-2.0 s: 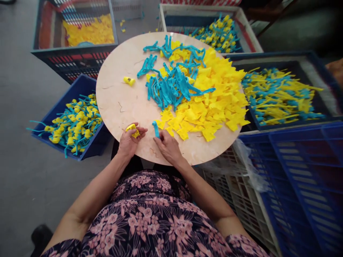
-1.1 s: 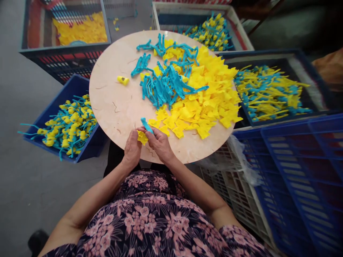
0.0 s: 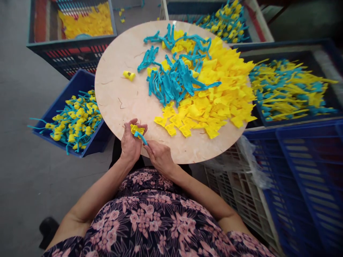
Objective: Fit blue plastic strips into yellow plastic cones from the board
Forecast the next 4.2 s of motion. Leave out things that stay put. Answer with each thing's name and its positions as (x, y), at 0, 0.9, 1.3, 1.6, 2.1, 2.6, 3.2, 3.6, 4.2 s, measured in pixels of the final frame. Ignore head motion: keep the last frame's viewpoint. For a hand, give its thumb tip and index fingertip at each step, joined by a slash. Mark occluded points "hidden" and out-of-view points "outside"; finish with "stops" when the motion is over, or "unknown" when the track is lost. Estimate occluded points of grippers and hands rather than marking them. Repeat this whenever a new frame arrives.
yellow plastic cone piece: (137, 131) (141, 124) (141, 123) (141, 123) (141, 123) stops
blue plastic strip: hidden hidden (168, 98) (164, 107) (153, 123) (157, 121) (150, 127) stops
left hand: (127, 120)/(135, 122) (143, 124)/(140, 119) (142, 123)/(141, 117) (142, 123)/(141, 117) (142, 123)/(140, 117) (143, 122)/(144, 120) (145, 123)/(146, 121) stops
right hand: (144, 145)/(143, 148) (144, 142)/(143, 139) (166, 97)/(168, 95) (170, 107)/(166, 107) (154, 136)/(158, 130) (159, 128)/(159, 128) (154, 132)/(153, 127) (156, 131)/(152, 131) (155, 133)/(152, 130)

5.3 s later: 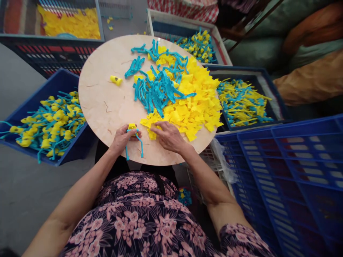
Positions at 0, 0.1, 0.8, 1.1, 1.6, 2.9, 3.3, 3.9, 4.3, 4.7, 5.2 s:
yellow plastic cone piece: (132, 128) (133, 128) (130, 127) (130, 127) (128, 127) (128, 130) (128, 130) (127, 129) (128, 131) stops
blue plastic strip: (141, 143) (141, 143) (141, 141) (141, 141) (140, 141) hidden hidden (137, 131) (136, 132) (138, 139) (140, 142)
yellow plastic cone piece: (153, 133) (152, 134) (150, 138) (150, 140) (149, 139) (129, 127) (132, 130) (128, 126) (128, 129) stops
left hand: (138, 130)/(137, 127) (137, 129)/(136, 126) (136, 128)/(135, 126) (136, 128)/(135, 126) (134, 127)/(133, 125) (114, 116)/(133, 127) unknown
right hand: (158, 135)/(150, 129) (156, 135)/(148, 130) (154, 141)/(151, 139) (153, 139)/(153, 135) (153, 142)/(148, 137) (136, 132)/(131, 128) (136, 131)/(133, 130) (133, 143)/(137, 139) (129, 135)/(134, 127) (129, 141)/(131, 139) (131, 139)/(130, 137)

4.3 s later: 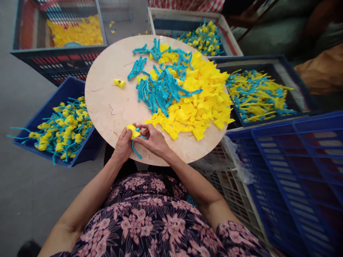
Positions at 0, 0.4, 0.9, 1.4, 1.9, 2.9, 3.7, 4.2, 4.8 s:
yellow plastic cone piece: (132, 133) (133, 136) (131, 135) (128, 134) (127, 133) (121, 134) (67, 141) hidden hidden
blue plastic strip: (135, 150) (136, 153) (133, 154) (129, 151) (132, 156) (128, 154) (75, 150) hidden hidden
blue plastic strip: (141, 133) (143, 140) (145, 143) (144, 139) (140, 138) (140, 144) (82, 138) hidden hidden
yellow plastic cone piece: (133, 131) (134, 134) (132, 133) (128, 131) (127, 131) (122, 132) (67, 139) hidden hidden
left hand: (132, 128)/(136, 125) (133, 135)/(137, 128) (133, 128)/(135, 129) (126, 123)/(132, 128) (127, 125)/(132, 127) (120, 126)/(126, 127) (58, 130)/(66, 132) unknown
right hand: (134, 137)/(138, 129) (134, 143)/(136, 141) (136, 141)/(135, 139) (142, 136)/(140, 146) (138, 141)/(141, 150) (136, 148)/(134, 160) (148, 147)/(148, 151) (147, 146)/(147, 151) (155, 140)/(153, 142)

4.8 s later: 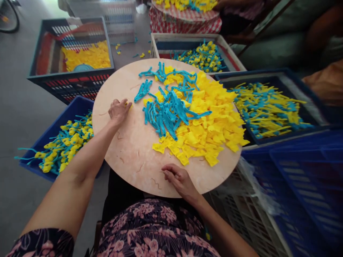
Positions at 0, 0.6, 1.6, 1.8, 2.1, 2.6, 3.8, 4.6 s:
yellow plastic cone piece with dark mark: (128, 104) (146, 136) (141, 153) (140, 155) (140, 156) (141, 158) (138, 160) (138, 160)
blue plastic strip: hidden (161, 130) (158, 156) (157, 160) (150, 164) (146, 168) (142, 167) (143, 166)
left hand: (130, 104)/(127, 101) (145, 140)/(146, 131) (138, 149)/(143, 145) (138, 151)/(142, 147) (138, 152)/(141, 148) (139, 156)/(142, 151) (130, 154)/(139, 152) (130, 154)/(140, 152)
right hand: (164, 170)/(162, 171) (161, 127)/(164, 129) (160, 162)/(157, 155) (159, 162)/(159, 160) (155, 169)/(150, 169) (150, 172)/(145, 177) (146, 175)/(141, 172) (147, 175)/(141, 172)

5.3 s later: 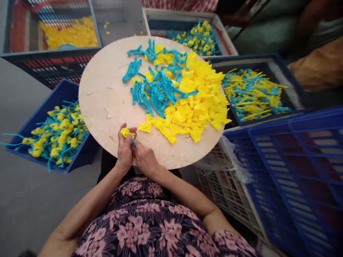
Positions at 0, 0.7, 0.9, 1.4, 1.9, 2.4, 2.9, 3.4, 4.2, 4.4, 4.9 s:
blue plastic strip: (133, 143) (135, 150) (135, 151) (133, 150) (133, 152) (134, 151) (136, 150) (135, 155) (133, 154) stops
blue plastic strip: hidden hidden hidden (161, 113) (144, 134) (141, 134) (139, 134) (139, 138) (146, 144) stops
left hand: (130, 133)/(125, 126) (132, 132)/(131, 130) (133, 131)/(132, 130) (132, 131)/(132, 131) (134, 133)/(133, 132) (135, 133)/(134, 132) (136, 134)/(135, 132) (139, 134)/(136, 134) (137, 132)/(135, 132) stops
right hand: (133, 149)/(130, 141) (147, 130)/(143, 128) (152, 110)/(150, 110) (161, 111)/(158, 109) (147, 139)/(144, 139) (146, 139)/(143, 135) (145, 141)/(142, 137) (144, 144)/(142, 140) (156, 113)/(158, 111) (156, 112)/(158, 110) (156, 130)/(152, 127)

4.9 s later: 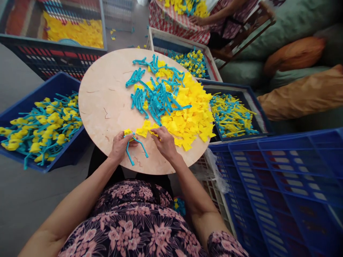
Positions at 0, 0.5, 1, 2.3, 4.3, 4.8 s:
yellow plastic cone piece: (155, 131) (167, 144) (164, 145) (160, 147) (132, 134) (131, 134)
right hand: (154, 135)/(150, 131) (169, 146)/(168, 143) (165, 148)/(164, 144) (163, 150)/(162, 149) (129, 139)/(134, 135) (135, 135)/(133, 134)

